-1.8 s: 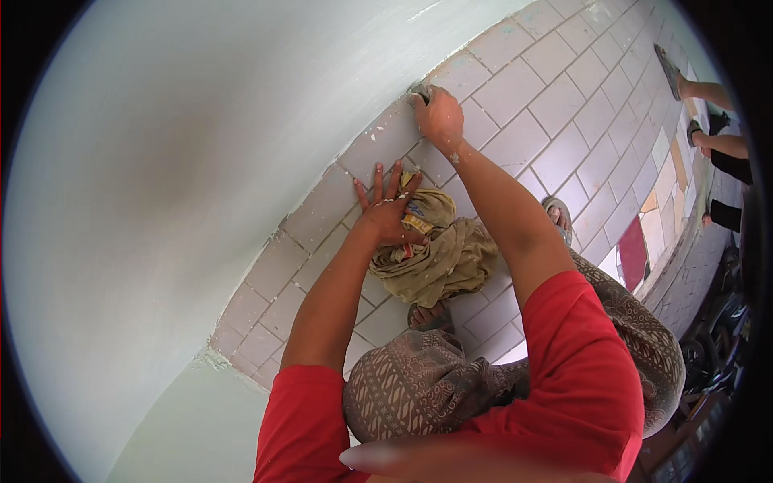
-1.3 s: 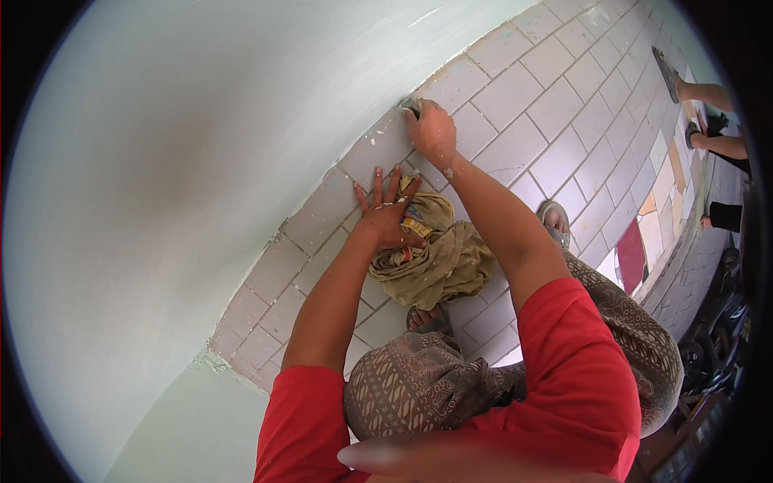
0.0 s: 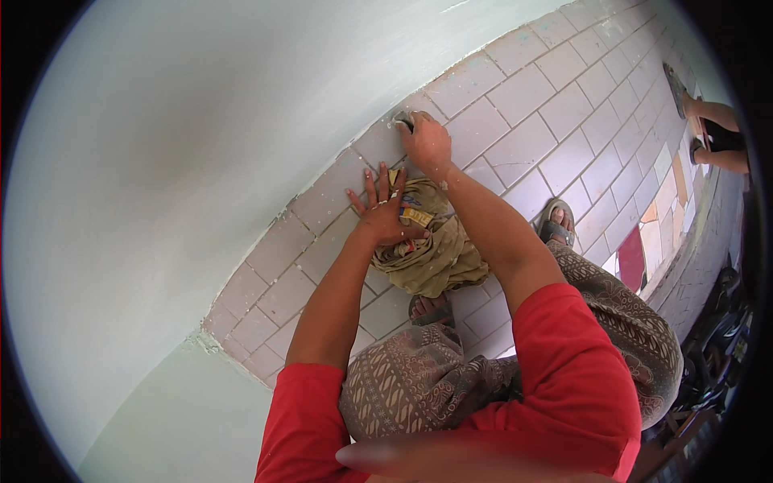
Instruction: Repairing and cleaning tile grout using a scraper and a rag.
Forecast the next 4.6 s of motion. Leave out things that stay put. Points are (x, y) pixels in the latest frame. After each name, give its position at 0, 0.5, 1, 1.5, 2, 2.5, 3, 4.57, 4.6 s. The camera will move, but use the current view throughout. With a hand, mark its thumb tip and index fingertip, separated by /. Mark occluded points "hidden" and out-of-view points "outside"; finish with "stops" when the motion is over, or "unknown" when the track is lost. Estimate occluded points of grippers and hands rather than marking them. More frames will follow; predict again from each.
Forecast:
small gray scouring pad: (403, 121) (407, 122) (426, 107) (419, 108) (414, 113) (395, 125) (404, 123) (394, 112) (392, 111)
right hand: (405, 120)/(415, 116) (411, 121)/(420, 117) (420, 112)/(429, 109) (416, 112)/(425, 109) (411, 121)/(422, 115) (392, 131)/(401, 124) (401, 129)/(410, 123) (400, 132)/(402, 135) (400, 128)/(402, 132)

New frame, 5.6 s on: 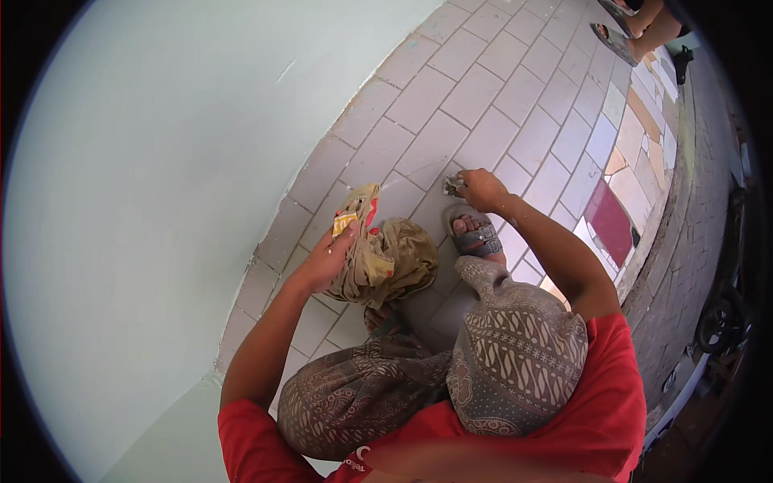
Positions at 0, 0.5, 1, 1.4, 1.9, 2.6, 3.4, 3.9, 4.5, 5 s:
khaki cloth rag: (383, 255) (422, 178) (459, 153) (444, 174) (441, 162) (432, 163) (420, 185) (413, 248) (387, 259) (387, 273)
left hand: (350, 220)/(356, 222) (426, 190)/(404, 182) (462, 131)/(442, 104) (434, 181)/(419, 162) (437, 166)/(417, 143) (433, 192)/(412, 165) (413, 227)/(397, 204) (405, 261)/(396, 237) (376, 281)/(374, 252) (370, 316)/(389, 282)
right hand: (461, 193)/(458, 181) (430, 107)/(424, 113) (436, 46)/(439, 45) (380, 103)/(379, 93) (398, 86)/(396, 77) (390, 82)/(387, 77) (383, 100)/(385, 94) (317, 216)/(308, 206) (308, 207)/(305, 197) (386, 164)/(380, 153)

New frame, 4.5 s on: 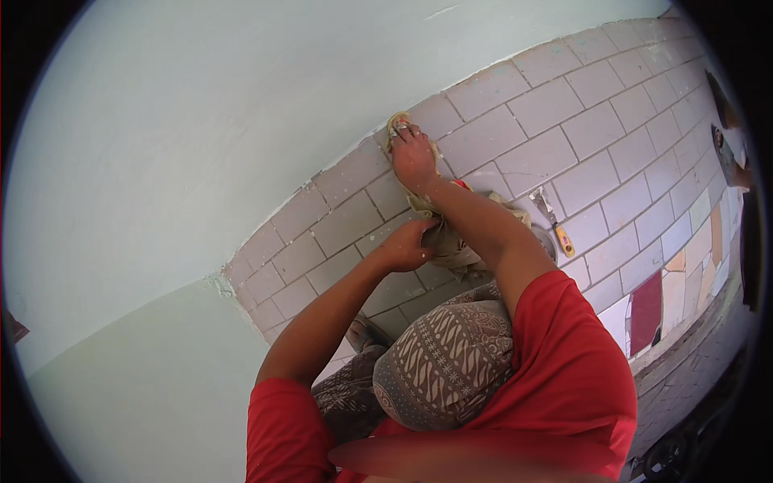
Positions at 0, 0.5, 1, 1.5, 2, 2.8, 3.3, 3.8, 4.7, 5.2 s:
khaki cloth rag: (449, 235) (447, 253) (440, 232) (462, 228) (396, 248) (366, 278) (374, 305) (364, 326) (363, 321) (371, 323)
small gray scouring pad: (537, 196) (537, 196) (537, 196) (537, 196) (537, 196) (537, 196) (537, 196) (543, 197) (501, 164) (440, 145)
yellow-handled scraper: (554, 223) (554, 223) (554, 223) (554, 223) (554, 223) (554, 223) (554, 223) (554, 223) (463, 195) hidden
left hand: (430, 252)/(441, 223) (412, 284)/(444, 261) (421, 255)/(426, 227) (438, 254)/(445, 220) (390, 317)/(407, 289) (358, 315)/(369, 283) (350, 325)/(361, 300) (336, 336)/(349, 319) (346, 340)/(353, 320) (388, 285)/(395, 254)
right hand: (394, 149)/(395, 138) (495, 151)/(492, 136) (398, 144)/(404, 131) (497, 121)/(501, 111) (346, 252)/(338, 247) (332, 206)/(331, 200) (327, 258)/(318, 250) (532, 200)/(544, 182) (492, 164)/(520, 151) (458, 158)/(452, 136)

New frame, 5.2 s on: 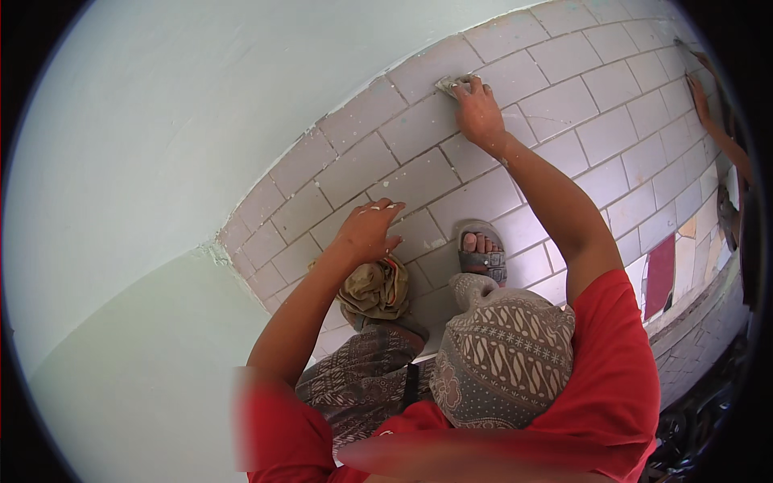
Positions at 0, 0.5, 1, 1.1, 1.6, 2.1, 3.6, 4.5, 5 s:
small gray scouring pad: (451, 86) (436, 60) (427, 53) (426, 59) (428, 59) (430, 58) (395, 102) (385, 93) (383, 91)
left hand: (396, 241)/(402, 206) (405, 212)/(408, 158) (403, 216)/(410, 157) (404, 219)/(411, 160) (404, 220)/(411, 160) (404, 219)/(412, 159) stops
right hand: (466, 104)/(459, 83) (438, 69)/(448, 56) (433, 64)/(436, 63) (435, 67)/(436, 67) (435, 68)/(437, 69) (437, 66)/(439, 67) (413, 115)/(412, 105) (408, 98)/(407, 99) (404, 103)/(403, 101)

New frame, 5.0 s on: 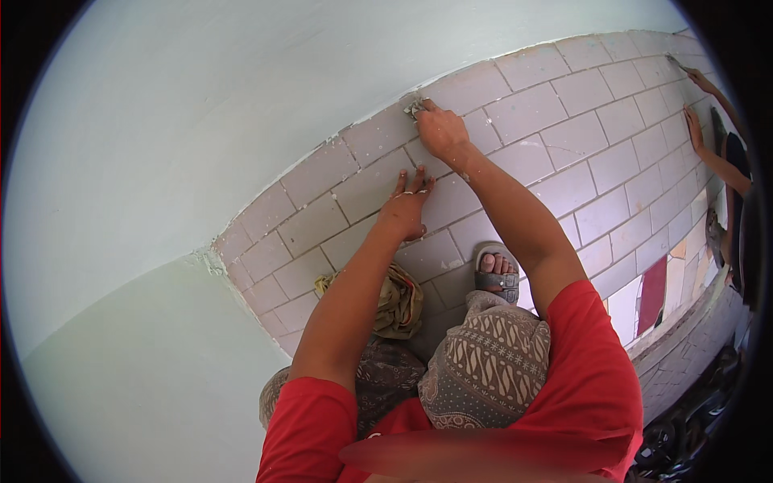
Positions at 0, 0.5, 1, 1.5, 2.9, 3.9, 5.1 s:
small gray scouring pad: (414, 107) (443, 89) (439, 82) (497, 77) (499, 126) (495, 128) (480, 130)
left hand: (419, 233)/(431, 180) (420, 236)/(431, 179) (419, 235)/(431, 178) (412, 236)/(427, 181) (410, 241)/(419, 190) stops
right hand: (428, 122)/(425, 120) (450, 103)/(449, 107) (445, 98)/(446, 100) (499, 87)/(506, 77) (502, 138)/(500, 131) (504, 140)/(499, 135) (482, 140)/(488, 137)

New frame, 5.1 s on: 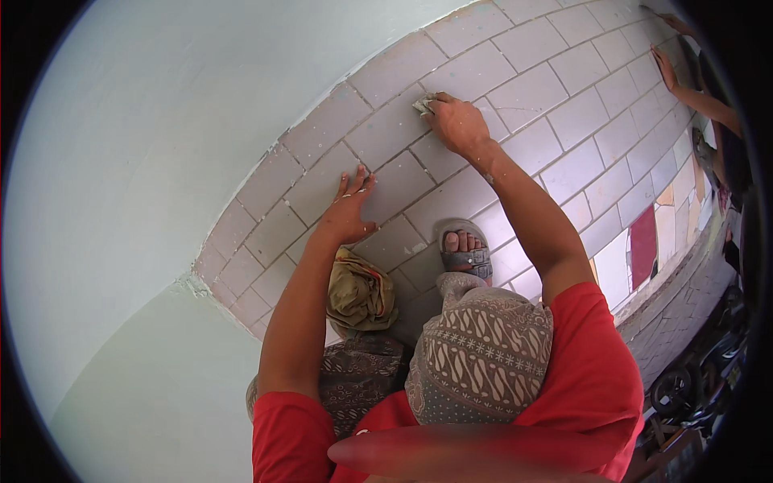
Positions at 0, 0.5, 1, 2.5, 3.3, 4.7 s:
khaki cloth rag: (360, 293) (360, 293) (360, 293) (326, 313) stops
small gray scouring pad: (425, 106) (427, 105) (432, 113) (317, 203) (304, 189) (329, 151)
left hand: (373, 229)/(373, 176) (372, 229)/(371, 175) (357, 248)/(371, 205) (303, 321)/(293, 295) (321, 278)/(299, 241) (336, 279)/(303, 235)
right hand: (428, 116)/(435, 111) (430, 115)/(437, 107) (434, 123)/(439, 113) (329, 207)/(329, 201) (318, 202)/(321, 198) (332, 156)/(337, 152)

